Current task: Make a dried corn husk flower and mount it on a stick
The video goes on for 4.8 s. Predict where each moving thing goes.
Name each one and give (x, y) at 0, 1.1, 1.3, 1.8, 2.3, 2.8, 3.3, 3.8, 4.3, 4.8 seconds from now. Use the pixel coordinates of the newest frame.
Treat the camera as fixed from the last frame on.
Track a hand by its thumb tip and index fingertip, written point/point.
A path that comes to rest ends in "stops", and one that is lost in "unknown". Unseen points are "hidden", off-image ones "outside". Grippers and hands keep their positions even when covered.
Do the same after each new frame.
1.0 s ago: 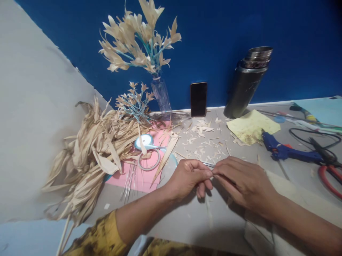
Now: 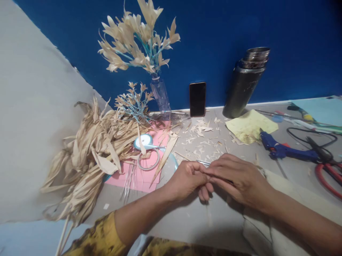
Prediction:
small rolled corn husk flower bud: (207, 174) (211, 170) (210, 170) (209, 171) (209, 170) (213, 173) (211, 168) (212, 173) (209, 169) (210, 174)
left hand: (215, 179)/(212, 180) (210, 175)/(210, 177) (209, 175)/(211, 179) (210, 170)/(212, 173) (211, 169)/(206, 173) (217, 172)/(210, 179) (214, 172)/(208, 175) (212, 177)/(207, 178) (211, 167)/(209, 177) (213, 171)/(205, 173)
right hand: (213, 177)/(204, 175) (218, 168)/(212, 168) (216, 169)/(211, 171) (215, 168)/(211, 171) (212, 168)/(208, 164) (220, 159)/(224, 174) (217, 168)/(214, 167) (216, 170)/(216, 176) (213, 170)/(209, 167) (214, 167)/(206, 164)

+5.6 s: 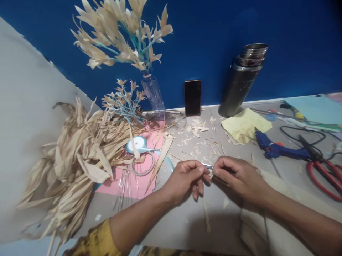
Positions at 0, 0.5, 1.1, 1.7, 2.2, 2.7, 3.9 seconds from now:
small rolled corn husk flower bud: (210, 172) (201, 166) (192, 157) (185, 155) (185, 155) (187, 157) (188, 156)
thin short husk strip: (222, 149) (222, 149) (222, 149) (222, 149) (222, 149) (222, 149) (232, 163)
left hand: (208, 168)/(208, 175) (204, 167)/(200, 169) (195, 162)/(190, 161) (187, 154)/(183, 156) (187, 153)/(183, 158) (190, 154)/(185, 158) (190, 155)/(185, 158)
right hand: (214, 168)/(217, 178) (216, 164)/(217, 173) (213, 169)/(214, 176) (220, 171)/(221, 174) (220, 170)/(222, 173) (226, 157)/(233, 162) (226, 148)/(224, 153)

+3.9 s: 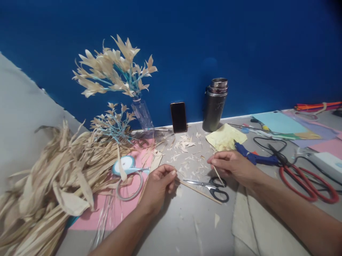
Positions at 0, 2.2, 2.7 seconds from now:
blue hot glue gun: (252, 157) (246, 155) (260, 139)
small rolled corn husk flower bud: (176, 172) (209, 140) (210, 136)
left hand: (178, 170)/(174, 174) (209, 144)/(210, 143) (213, 136)/(211, 140)
right hand: (209, 160)/(209, 165) (260, 159)/(251, 156) (256, 145)/(254, 151)

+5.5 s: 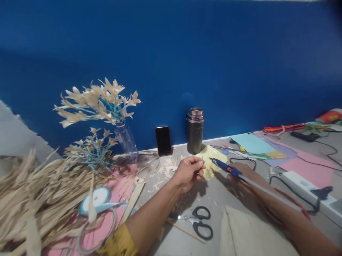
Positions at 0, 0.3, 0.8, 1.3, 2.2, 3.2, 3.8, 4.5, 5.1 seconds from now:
blue hot glue gun: (232, 171) (228, 178) (227, 181) (222, 180) hidden (225, 187) (225, 187) (225, 187) (225, 178)
small rolled corn husk flower bud: (204, 164) (207, 165) (182, 144) (161, 172) (165, 173) (183, 191) (177, 183) (183, 182) (195, 160)
small cut corn husk petal: hidden hidden hidden hidden (174, 170) (186, 190) (184, 189) hidden hidden
left hand: (207, 162)/(202, 164) (211, 164)/(205, 165) (186, 150)/(183, 151) (162, 170)/(158, 174) (165, 172)/(161, 174) (187, 191)/(184, 190) (181, 182)/(178, 182) (185, 181)/(183, 183) (198, 159)/(195, 160)
right hand: (230, 176)/(227, 174) (234, 184)/(228, 180) (234, 189)/(225, 181) (219, 174)/(219, 177) (177, 167)/(173, 171) (192, 189)/(186, 197) (189, 190)/(190, 198) (206, 183)/(204, 188) (236, 183)/(226, 177)

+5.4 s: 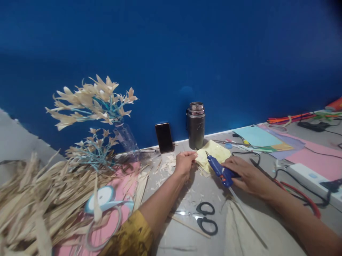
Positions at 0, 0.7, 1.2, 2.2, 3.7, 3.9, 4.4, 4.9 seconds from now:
blue hot glue gun: (222, 173) (221, 176) (221, 175) (223, 174) (234, 180) stops
small rolled corn husk flower bud: (196, 152) (196, 151) (197, 150) (197, 149) (217, 160) (214, 158) (219, 163) (218, 161)
left hand: (200, 154)/(197, 155) (201, 153)/(197, 153) (201, 152)/(197, 152) (201, 153)/(198, 153) (217, 161)/(219, 163) (218, 160)/(213, 158) (222, 162)/(213, 158) (221, 160)/(218, 161)
right hand: (232, 177)/(219, 169) (230, 178)/(218, 173) (231, 178)/(219, 173) (233, 177)/(220, 171) (222, 161)/(225, 167) (229, 153)/(229, 159) (226, 155)/(227, 161) (223, 156)/(224, 162)

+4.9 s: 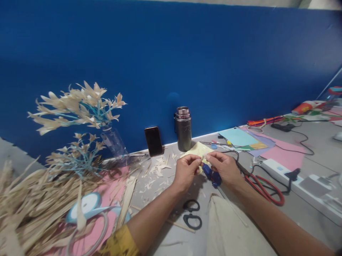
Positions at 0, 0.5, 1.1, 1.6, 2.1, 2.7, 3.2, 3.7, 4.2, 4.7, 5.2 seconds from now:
left hand: (203, 159)/(202, 160) (206, 162)/(203, 164) (205, 162)/(201, 163) (204, 162)/(200, 159) (205, 163)/(201, 165) (204, 163)/(200, 166) (206, 167)/(204, 168) (205, 165)/(201, 167) (209, 171)/(204, 166) (203, 161)/(203, 161) (207, 166)/(203, 169)
right hand: (205, 155)/(206, 161) (206, 156)/(206, 161) (207, 157)/(206, 163) (206, 157)/(206, 164) (207, 158)/(206, 164) (211, 154)/(209, 157) (207, 160)/(212, 168) (216, 155)/(217, 158) (211, 158)/(211, 164) (210, 159)/(210, 164) (209, 161)/(209, 166)

